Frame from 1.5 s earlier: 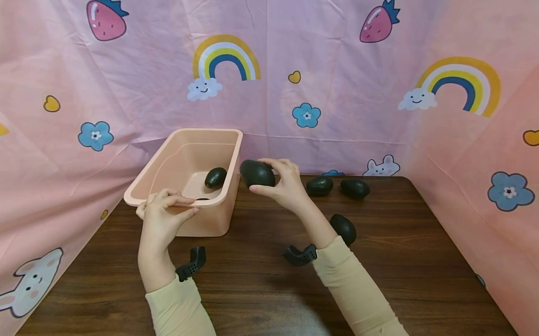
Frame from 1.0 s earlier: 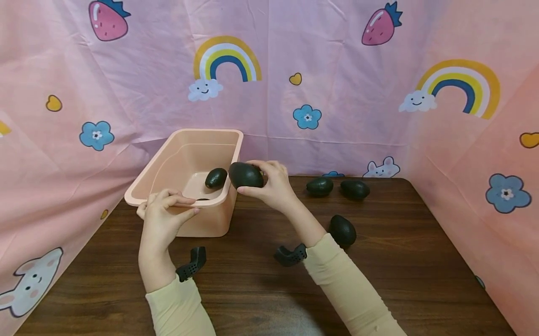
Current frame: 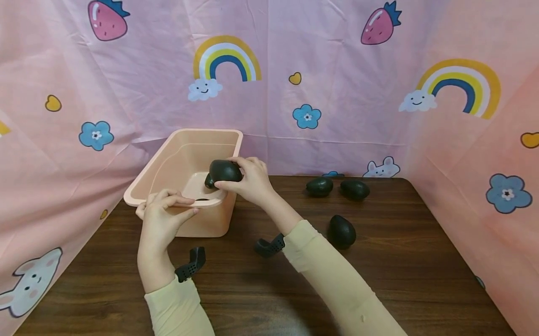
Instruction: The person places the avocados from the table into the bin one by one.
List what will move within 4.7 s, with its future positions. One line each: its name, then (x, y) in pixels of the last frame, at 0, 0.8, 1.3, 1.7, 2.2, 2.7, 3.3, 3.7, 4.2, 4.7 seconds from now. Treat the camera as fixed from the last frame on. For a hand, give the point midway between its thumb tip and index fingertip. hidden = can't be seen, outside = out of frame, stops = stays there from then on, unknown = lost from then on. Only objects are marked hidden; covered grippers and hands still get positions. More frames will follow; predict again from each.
dark green avocado: (225, 173) (216, 168) (211, 170) (209, 173) (195, 196) stops
right hand: (213, 172) (205, 167) (200, 170) (198, 171) (200, 171) (202, 175) unknown

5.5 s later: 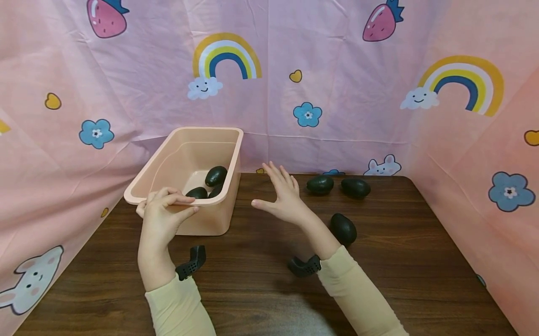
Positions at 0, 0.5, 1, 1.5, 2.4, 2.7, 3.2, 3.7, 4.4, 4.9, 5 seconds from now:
right hand: (249, 182) (262, 185) (276, 188) (292, 191) (315, 198) (324, 202) (332, 209) (333, 214) (331, 222) stops

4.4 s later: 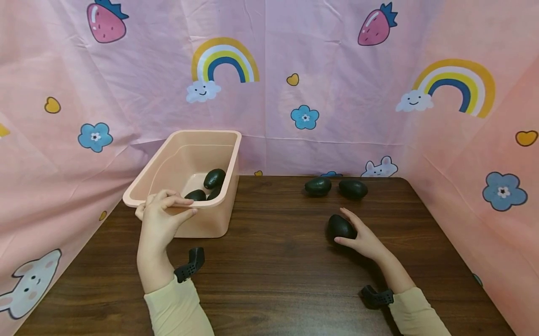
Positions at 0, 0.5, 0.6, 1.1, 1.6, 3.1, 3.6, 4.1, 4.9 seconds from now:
dark green avocado: (340, 230) (340, 230) (340, 230) (340, 230) (341, 229) (341, 222) (338, 219) (333, 217) (320, 216)
right hand: (329, 223) (327, 225) (327, 225) (326, 227) (327, 226) (327, 219) (324, 216) (319, 213) (307, 212)

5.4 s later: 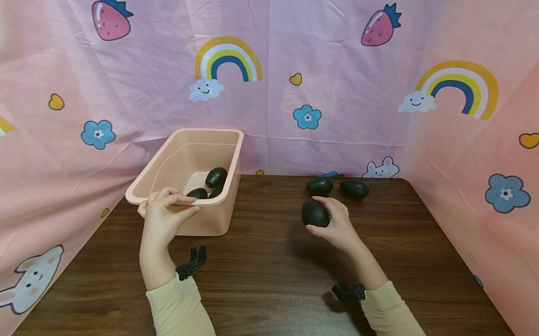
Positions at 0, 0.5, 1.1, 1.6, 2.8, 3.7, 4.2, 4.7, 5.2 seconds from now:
dark green avocado: (315, 215) (310, 210) (302, 200) (294, 193) (273, 176) (247, 174) (238, 174) (228, 174) (225, 174)
right hand: (301, 212) (296, 207) (287, 196) (280, 188) (258, 173) (234, 172) (224, 172) (214, 172) (212, 171)

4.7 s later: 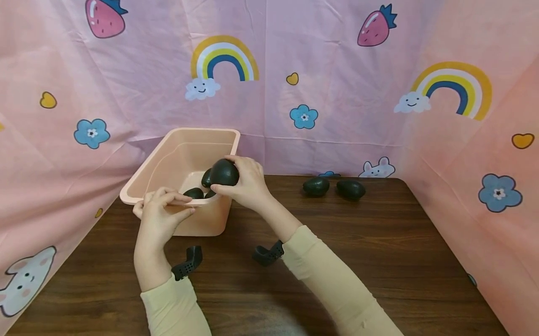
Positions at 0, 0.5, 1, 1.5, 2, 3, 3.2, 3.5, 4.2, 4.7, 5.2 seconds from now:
dark green avocado: (224, 174) (221, 174) (217, 172) (212, 172) (210, 173) hidden hidden hidden hidden hidden hidden
right hand: (210, 172) (208, 170) (205, 169) (200, 169) (197, 168) (208, 175) unknown

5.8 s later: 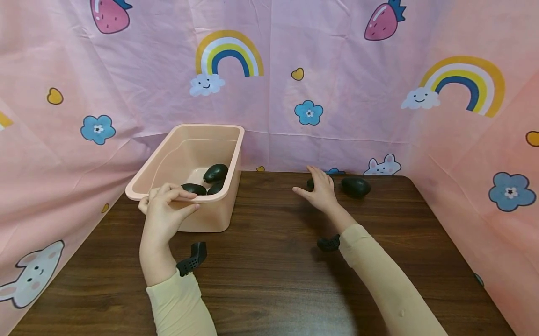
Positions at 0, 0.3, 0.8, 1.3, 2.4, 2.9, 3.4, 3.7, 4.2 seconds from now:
right hand: (292, 176) (299, 175) (311, 175) (320, 175) (340, 177) (345, 180) (349, 181) stops

